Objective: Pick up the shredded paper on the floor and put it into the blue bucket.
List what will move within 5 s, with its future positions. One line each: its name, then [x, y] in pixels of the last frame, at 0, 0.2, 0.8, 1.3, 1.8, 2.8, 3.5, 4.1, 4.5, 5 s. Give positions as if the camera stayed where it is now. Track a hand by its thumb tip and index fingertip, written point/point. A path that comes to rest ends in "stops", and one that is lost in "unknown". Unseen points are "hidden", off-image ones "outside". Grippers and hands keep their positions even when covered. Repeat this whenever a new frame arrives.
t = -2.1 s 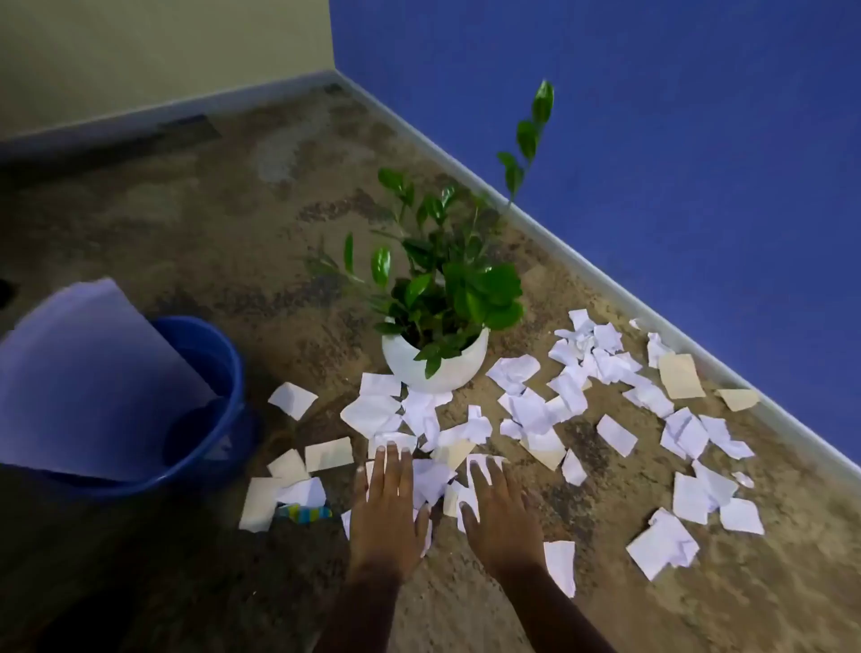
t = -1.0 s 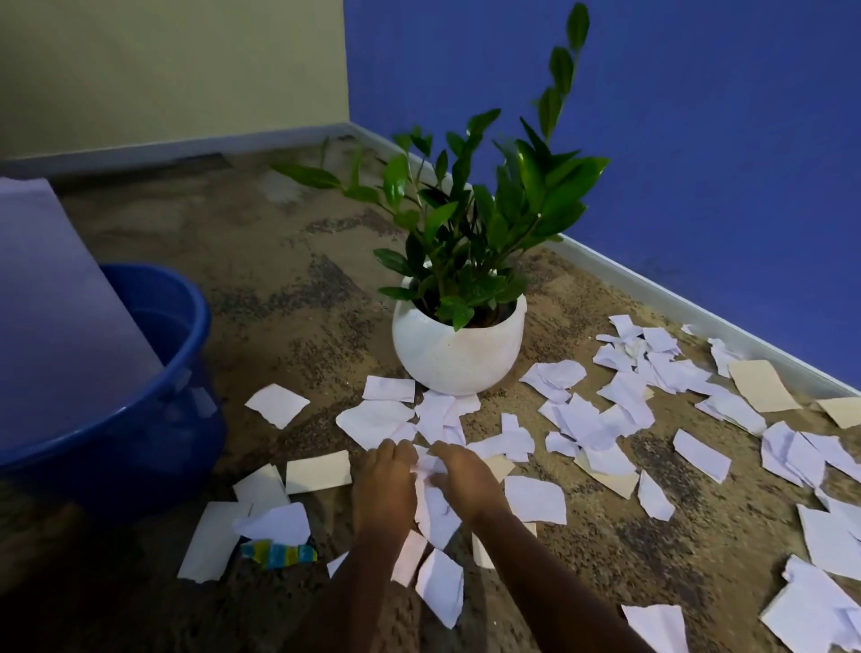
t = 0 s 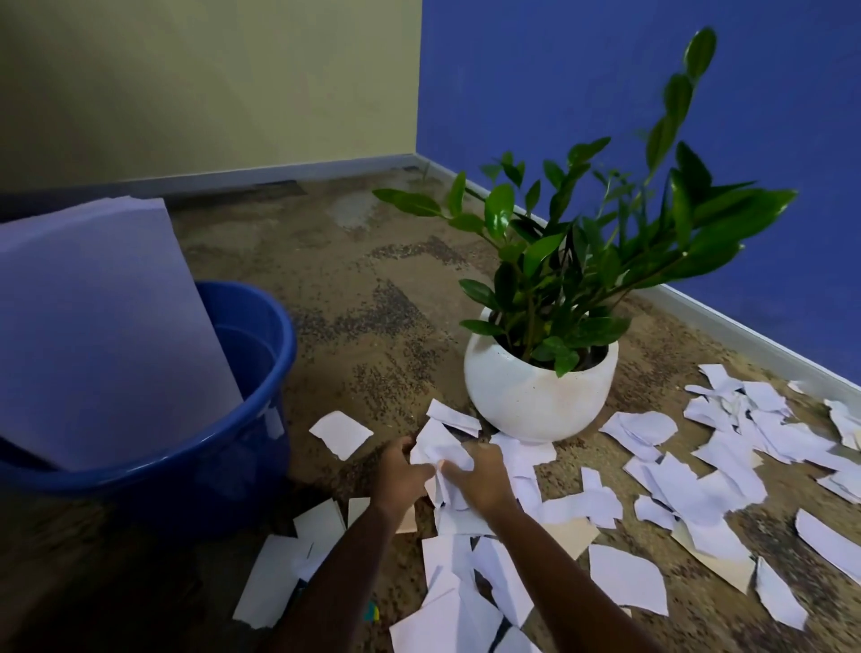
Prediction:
bunch of white paper scraps: [440, 455] [447, 438] [384, 320] [203, 409] hidden hidden hidden hidden hidden hidden
bunch of beige and white paper scraps: [316, 541] [316, 541] [316, 541] [316, 541] [316, 541] [319, 557] [347, 544] [341, 507] [346, 485] [307, 335]
left hand: [430, 467]/[417, 445] [428, 450]/[436, 437] [322, 473]/[329, 466] [314, 566]/[313, 485] [294, 581]/[291, 502] [330, 586]/[314, 524] [356, 580]/[343, 529] [329, 516]/[310, 482] [346, 489]/[337, 454] [265, 301]/[273, 266]
right hand: [442, 455]/[451, 460] [443, 438]/[449, 442] [391, 317]/[404, 294] [189, 383]/[172, 320] [370, 539]/[371, 483] [320, 523]/[337, 495] [361, 502]/[384, 507] [345, 495]/[360, 512] [344, 478]/[340, 477] [312, 314]/[316, 309]

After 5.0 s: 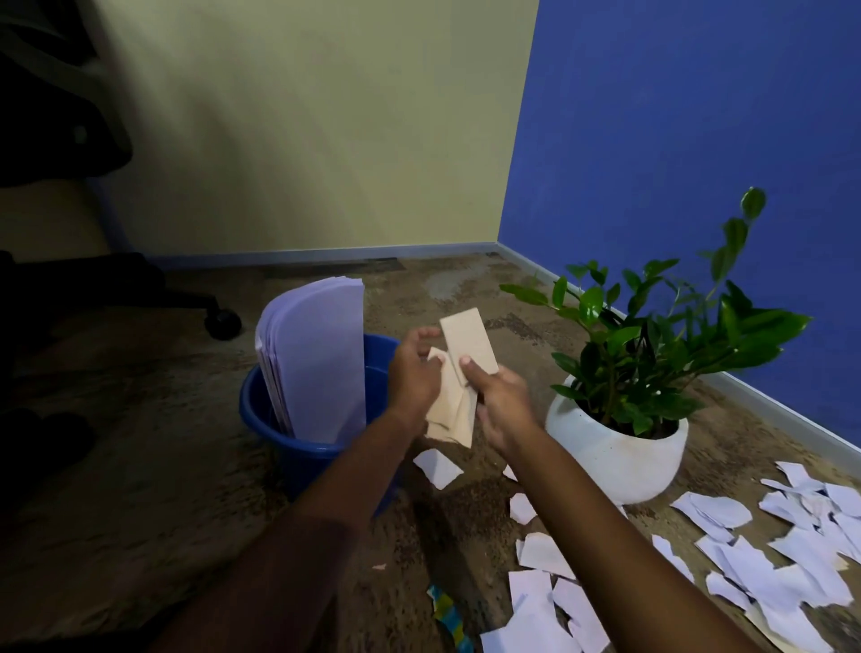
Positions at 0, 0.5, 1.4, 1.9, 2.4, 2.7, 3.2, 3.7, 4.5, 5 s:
bunch of beige and white paper scraps: [457, 377] [384, 413] hidden hidden hidden hidden hidden hidden hidden hidden
few white paper scraps: [542, 596] [543, 600] [543, 607] [488, 529] [459, 511] [471, 444] [415, 355] hidden hidden hidden
handful of white paper scraps: hidden hidden hidden [548, 595] [548, 595] [548, 595] [548, 595] [548, 595] [560, 598] [577, 561]
left hand: [432, 351]/[436, 329] [361, 391]/[342, 349] [452, 622]/[444, 571] [376, 546]/[375, 546] [385, 565]/[384, 552] [399, 553]/[397, 539] [405, 359]/[400, 357] [495, 461]/[507, 412] [544, 601]/[531, 556] [559, 560]/[540, 539]
right hand: [458, 364]/[455, 361] [389, 373]/[408, 352] [533, 648]/[518, 590] [488, 525]/[496, 531] [461, 509]/[471, 517] [480, 441]/[495, 451] [423, 362]/[430, 354] [536, 496]/[530, 491] [563, 602]/[568, 560] [606, 548]/[612, 539]

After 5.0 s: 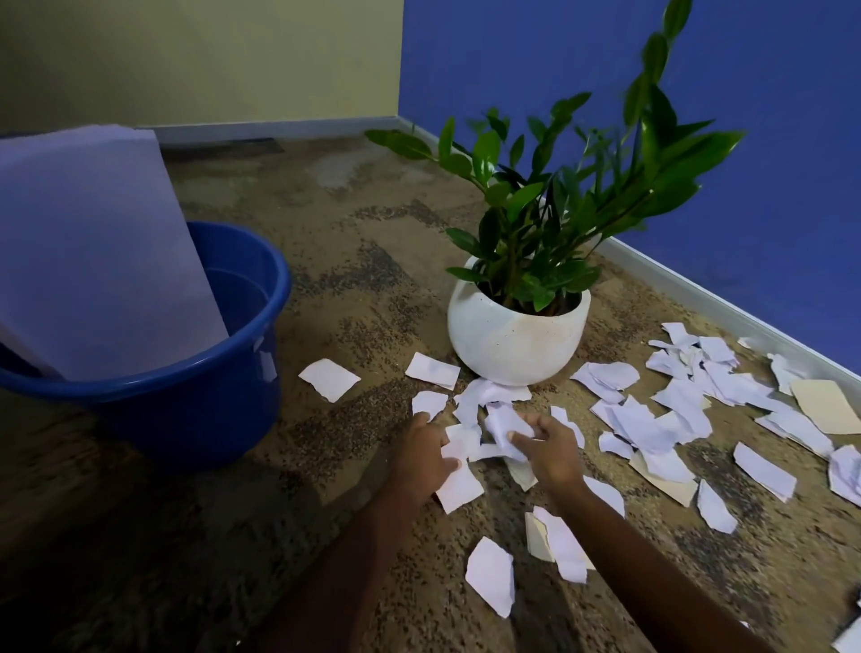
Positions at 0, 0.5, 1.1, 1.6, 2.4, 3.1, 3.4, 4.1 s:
handful of white paper scraps: [478, 451] [478, 445] [425, 414] [317, 293] hidden hidden hidden hidden
stack of white and beige paper scraps: [545, 545] [545, 545] [545, 545] [545, 545] [545, 545] [544, 564] [548, 550] [579, 540]
left hand: [461, 452]/[443, 433] [461, 451]/[446, 433] [449, 401]/[430, 394] [334, 293]/[301, 269] [371, 340]/[384, 270] [501, 571]/[497, 527] [524, 528]/[508, 523] [573, 543]/[540, 514]
right hand: [508, 430]/[515, 420] [495, 440]/[494, 438] [447, 419]/[434, 407] [409, 379]/[388, 322] [493, 461]/[481, 440] [536, 562]/[547, 497] [543, 545]/[555, 510] [604, 529]/[593, 537]

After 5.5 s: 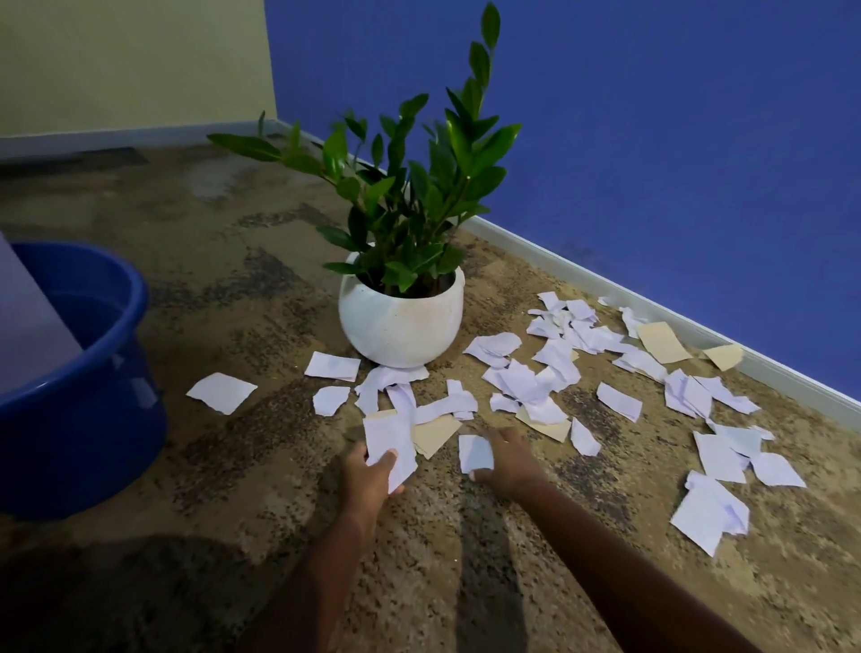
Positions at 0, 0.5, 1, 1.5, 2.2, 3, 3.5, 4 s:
stack of white and beige paper scraps: [390, 446] [359, 436] [357, 442] [324, 400] [39, 232] [32, 396] stops
small bunch of white paper scraps: [475, 452] [449, 413] [453, 410] [426, 376] [138, 216] hidden hidden hidden
beige paper scrap with white scraps: [435, 435] [435, 435] [435, 435] [435, 435] [435, 435] [435, 435] [425, 437] [401, 401]
left hand: [393, 457]/[379, 445] [366, 441]/[361, 436] [356, 441]/[351, 436] [323, 406]/[313, 402] [10, 252]/[3, 245] [247, 355]/[259, 298] [343, 429]/[338, 390] [347, 411]/[350, 377]
right hand: [468, 473]/[481, 432] [460, 409]/[460, 396] [440, 400]/[476, 391] [421, 377]/[434, 382] [131, 227]/[142, 204] [336, 338]/[320, 349] [415, 439]/[441, 405] [400, 393]/[411, 385]

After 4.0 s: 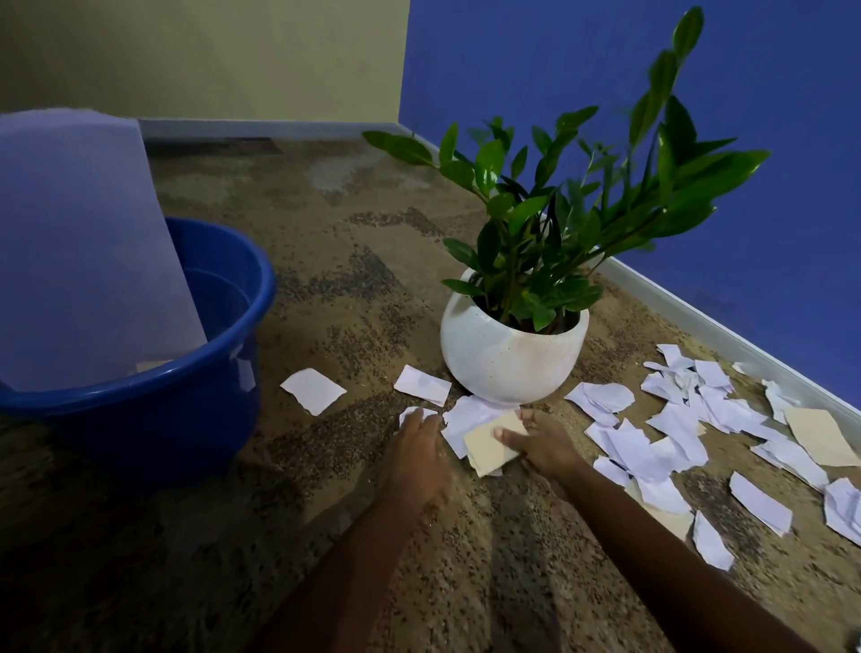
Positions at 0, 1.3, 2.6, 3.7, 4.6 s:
beige paper scrap with white scraps: [492, 442] [377, 426] [379, 450] [367, 415] hidden
small white paper scraps: [471, 419] [467, 414] [462, 415] [443, 474] [288, 259]
left hand: [434, 441]/[442, 403] [381, 424]/[351, 398] [380, 451]/[357, 431] [372, 411]/[343, 377] [154, 286]/[84, 210]
right hand: [493, 433]/[504, 425] [448, 412]/[462, 400] [455, 426]/[482, 398] [448, 498]/[458, 475] [279, 280]/[309, 264]

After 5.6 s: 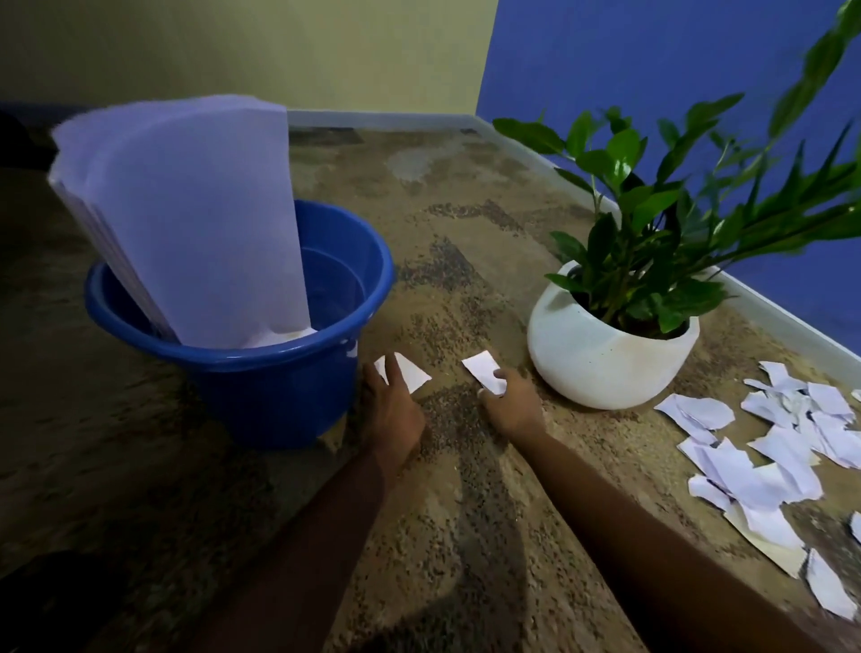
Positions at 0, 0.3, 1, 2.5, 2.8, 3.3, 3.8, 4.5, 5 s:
torn white paper piece: [404, 372] [405, 368] [445, 355] hidden hidden hidden hidden hidden hidden
rectangular white paper piece: [484, 372] [480, 370] [483, 347] hidden hidden hidden hidden hidden hidden
stack of white paper pieces: hidden hidden hidden outside outside outside outside [829, 611] [678, 514]
left hand: [414, 401]/[387, 347] [420, 391]/[386, 343] [433, 353]/[431, 364] [560, 435]/[552, 433] [652, 501]/[630, 479] outside outside [821, 604]/[762, 550] [669, 516]/[637, 491]
right hand: [481, 389]/[495, 372] [476, 389]/[497, 364] [491, 360]/[485, 359] [564, 409]/[552, 404] [646, 464]/[638, 464] outside outside [848, 591]/[830, 584] [702, 512]/[736, 476]

